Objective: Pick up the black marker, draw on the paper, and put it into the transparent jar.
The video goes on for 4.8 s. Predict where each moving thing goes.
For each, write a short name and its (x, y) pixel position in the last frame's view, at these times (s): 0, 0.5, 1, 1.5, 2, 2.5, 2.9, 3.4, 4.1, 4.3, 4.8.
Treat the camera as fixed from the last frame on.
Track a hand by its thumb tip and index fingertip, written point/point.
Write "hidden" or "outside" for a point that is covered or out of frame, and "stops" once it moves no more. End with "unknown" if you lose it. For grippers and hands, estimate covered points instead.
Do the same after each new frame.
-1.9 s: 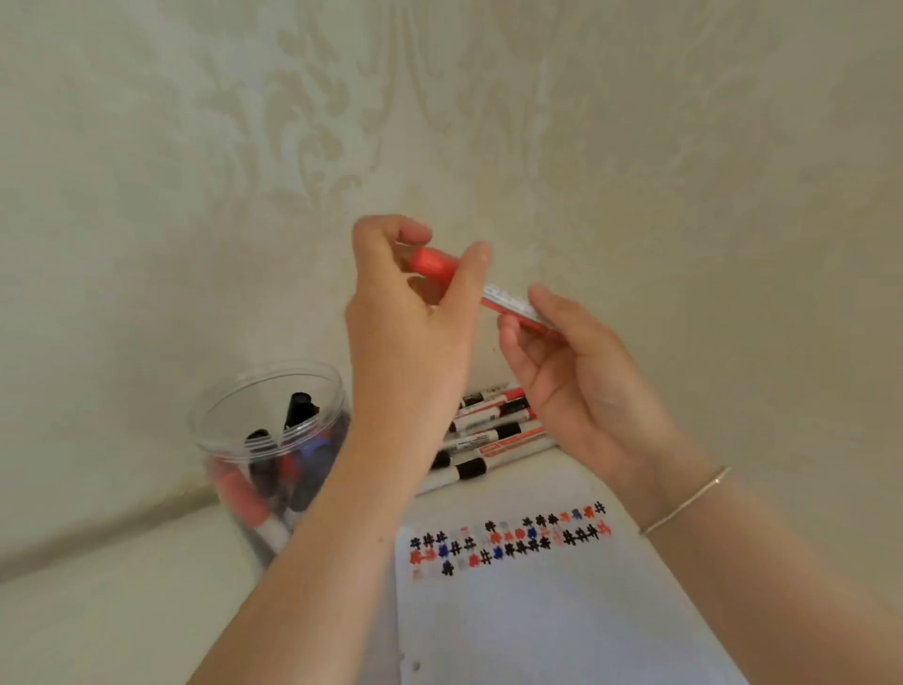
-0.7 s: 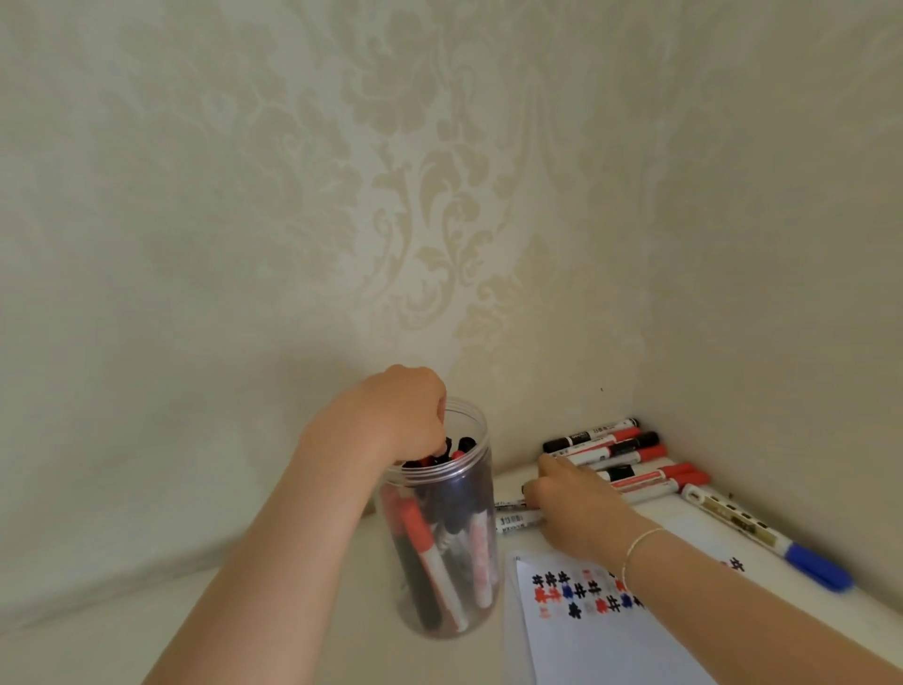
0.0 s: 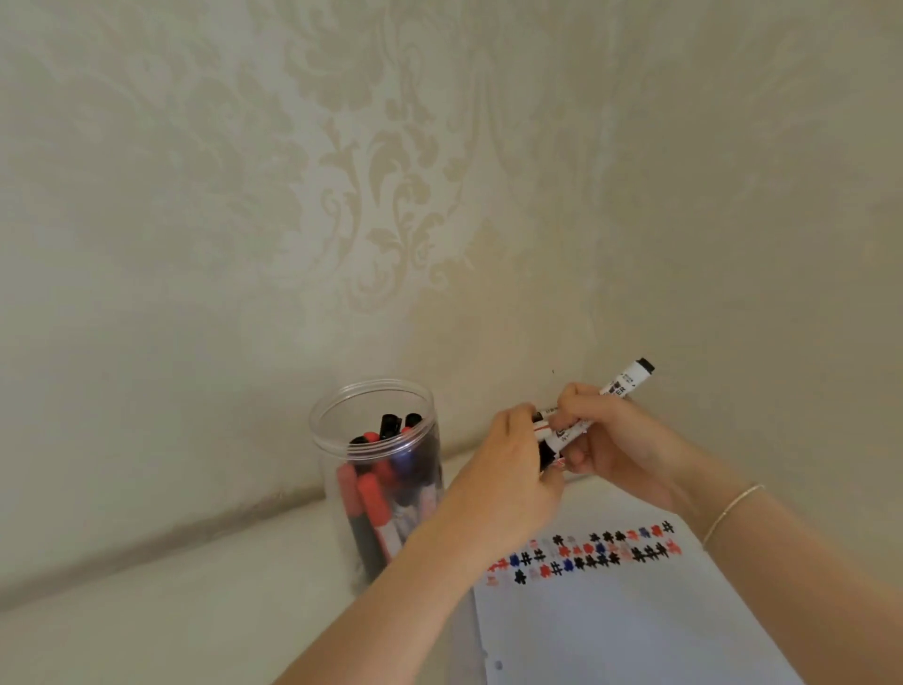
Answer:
black-capped white marker: (595, 412) (637, 441) (686, 425) (756, 485) (727, 482) (723, 481) (725, 484) (721, 480) (753, 487) (731, 492) (686, 498)
left hand: (564, 459)/(550, 410) (615, 473)/(621, 495) (657, 495)/(595, 524) (705, 602)/(671, 518) (705, 603)/(670, 515) (701, 600)/(672, 512) (702, 602)/(670, 514) (702, 599)/(670, 511) (644, 523)/(648, 526) (649, 527)/(647, 525) (660, 523)/(668, 518)
right hand: (547, 425)/(570, 423) (565, 451)/(576, 466) (611, 428)/(601, 447) (695, 495)/(707, 500) (683, 502)/(710, 510) (681, 502)/(709, 513) (681, 501)/(709, 512) (682, 501)/(712, 513) (698, 458)/(705, 481) (681, 469)/(693, 499) (639, 480)/(656, 505)

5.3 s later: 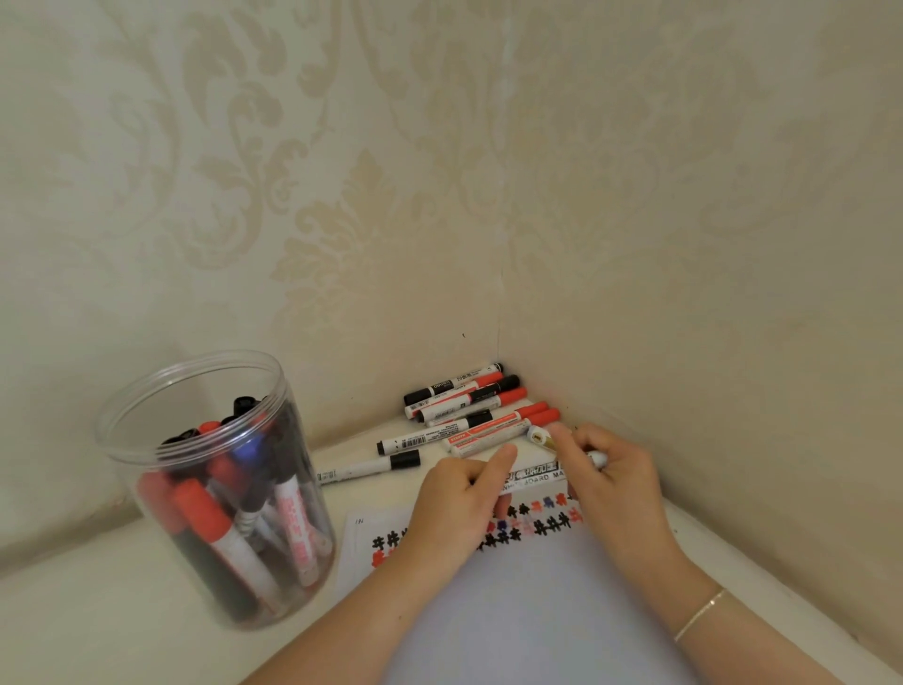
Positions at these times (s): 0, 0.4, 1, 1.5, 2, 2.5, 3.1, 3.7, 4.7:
black-capped white marker: (539, 473) (518, 407) (135, 290) (235, 385) (239, 436) hidden hidden hidden hidden
black-capped white marker: (361, 468) (361, 468) (361, 468) (364, 434) (367, 396) (468, 396) (481, 406) (506, 446) (438, 517)
left hand: (512, 441)/(506, 519) (487, 377)/(505, 417) (100, 191)/(115, 145) (245, 315)/(248, 308) (244, 353)/(259, 365) (449, 425)/(448, 440) (456, 428)/(443, 483) (419, 530)/(397, 494) (395, 611)/(372, 550)
right hand: (551, 426)/(573, 474) (545, 350)/(554, 399) (377, 389)/(361, 387) (365, 465)/(349, 448) (360, 385)/(353, 387) (457, 394)/(446, 383) (413, 418)/(422, 445) (449, 431)/(456, 445) (403, 538)/(421, 555)

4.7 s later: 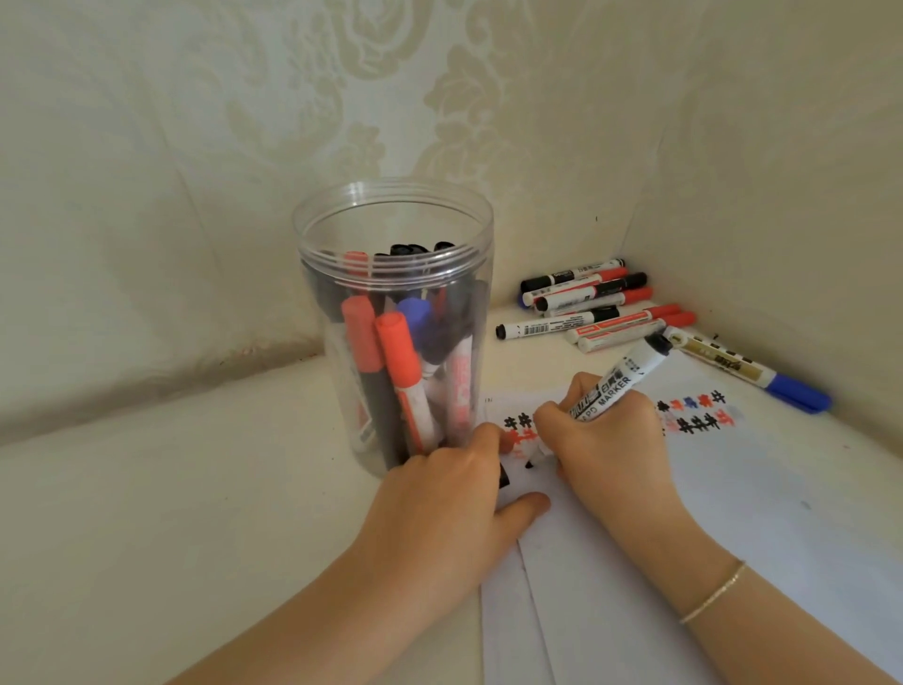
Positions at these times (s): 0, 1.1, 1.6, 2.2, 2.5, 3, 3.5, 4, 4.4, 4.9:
black-capped white marker: (604, 398) (599, 397) (638, 398) (590, 420) (581, 430) (558, 430) (553, 437) (552, 431) (654, 260) (446, 73)
left hand: (555, 484)/(515, 425) (554, 490)/(513, 426) (553, 483)/(516, 435) (552, 488)/(508, 454) (556, 482)/(506, 466) (544, 459)/(498, 480) (528, 464)/(494, 484) (551, 458)/(513, 455) (737, 256)/(683, 216) outside
right hand: (548, 418)/(569, 436) (541, 416)/(564, 433) (593, 354)/(567, 385) (526, 414)/(538, 432) (563, 378)/(540, 434) (569, 368)/(580, 399) (559, 385)/(578, 417) (558, 370)/(580, 399) (609, 237)/(631, 284) (573, 299)/(548, 272)

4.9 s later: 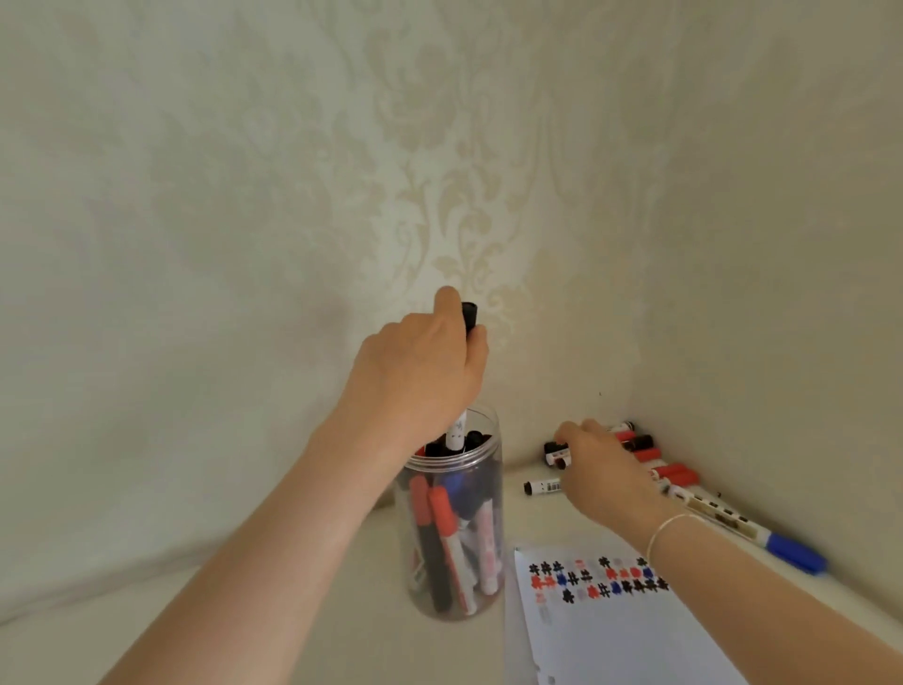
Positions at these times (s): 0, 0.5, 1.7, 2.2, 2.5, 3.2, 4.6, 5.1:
black-capped white marker: (461, 384) (478, 420) hidden hidden hidden hidden hidden hidden
black-capped white marker with barcode: (556, 486) (577, 481) (634, 454) (637, 523) (609, 538) (601, 546) (611, 549) (578, 557)
left hand: (478, 315)/(446, 325) (497, 382)/(475, 388) (607, 481)/(615, 510) (589, 682)/(547, 569) outside/(541, 580) outside/(553, 574) (577, 603)/(559, 570) (539, 578)/(540, 565)
right hand: (578, 464)/(558, 441) (561, 483)/(542, 471) (568, 457)/(598, 474) (571, 520)/(593, 520) (573, 550)/(585, 560) (573, 559)/(587, 566) (558, 528)/(578, 550) (545, 528)/(540, 545)

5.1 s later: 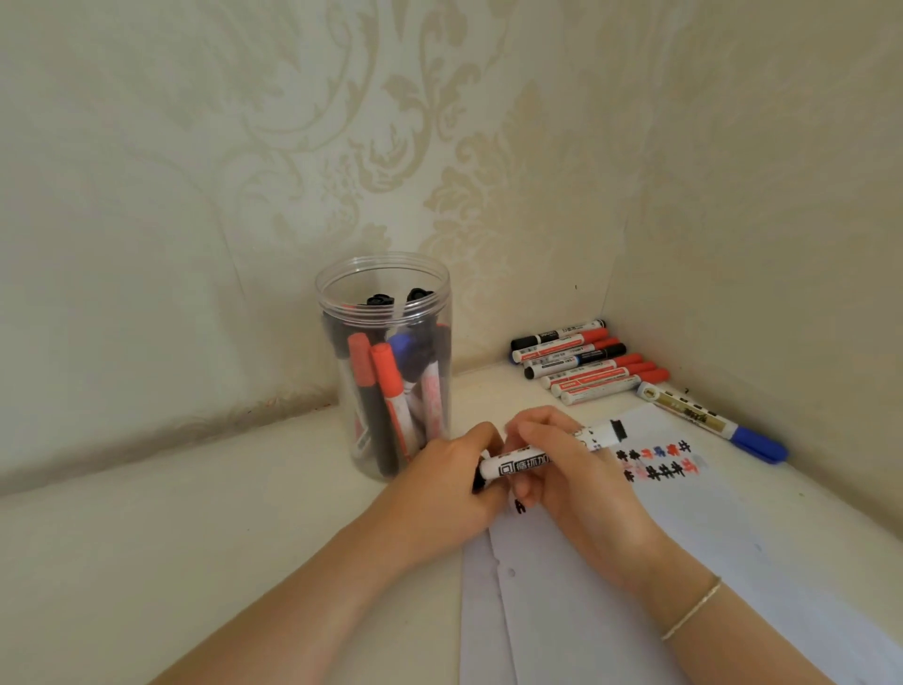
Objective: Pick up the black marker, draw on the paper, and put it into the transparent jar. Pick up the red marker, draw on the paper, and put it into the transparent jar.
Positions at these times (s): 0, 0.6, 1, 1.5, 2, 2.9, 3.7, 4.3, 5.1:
black-capped white marker with barcode: (553, 452) (534, 410) (524, 333) (393, 235) (397, 308) hidden hidden hidden hidden
red-capped white marker: (591, 369) (591, 369) (585, 369) (577, 370) (569, 371) (570, 288) (631, 399) (590, 431) (581, 431)
left hand: (502, 475)/(504, 462) (512, 404)/(506, 415) (545, 311)/(508, 313) (406, 165)/(378, 171) (418, 240)/(405, 278) (562, 325)/(555, 339) (507, 447)/(521, 426) (501, 465)/(513, 464) (503, 460)/(515, 458)
right hand: (513, 424)/(507, 441) (568, 384)/(567, 388) (544, 326)/(545, 334) (531, 341)/(519, 320) (537, 380)/(520, 378) (602, 228)/(617, 215) (576, 378)/(582, 394) (548, 448)/(560, 459) (545, 450)/(567, 463)

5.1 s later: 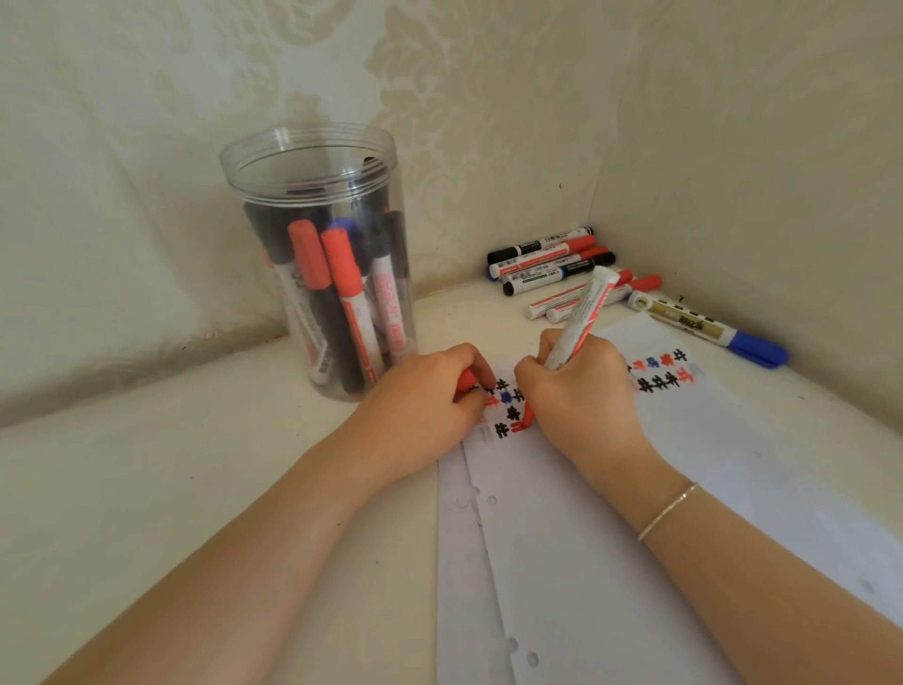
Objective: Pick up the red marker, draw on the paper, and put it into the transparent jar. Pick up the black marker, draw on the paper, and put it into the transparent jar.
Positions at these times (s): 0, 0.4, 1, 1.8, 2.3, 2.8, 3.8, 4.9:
red-capped white marker: (570, 345) (570, 348) (608, 341) (551, 349) (548, 340) outside (334, 123) (341, 223)
black-capped marker with dark label: (559, 274) (559, 274) (559, 274) (559, 274) (559, 274) (563, 277) (573, 283) (461, 146)
left hand: (483, 383)/(497, 380) (482, 385)/(497, 382) (480, 368)/(504, 332) (495, 338)/(498, 367) (506, 330)/(514, 354) outside (339, 66)/(326, 23) (345, 153)/(331, 144)
right hand: (529, 370)/(554, 381) (527, 375)/(541, 380) (551, 307)/(550, 324) (557, 313)/(570, 328) (556, 302)/(579, 328) outside/(370, 54) (511, 281)/(488, 270) outside

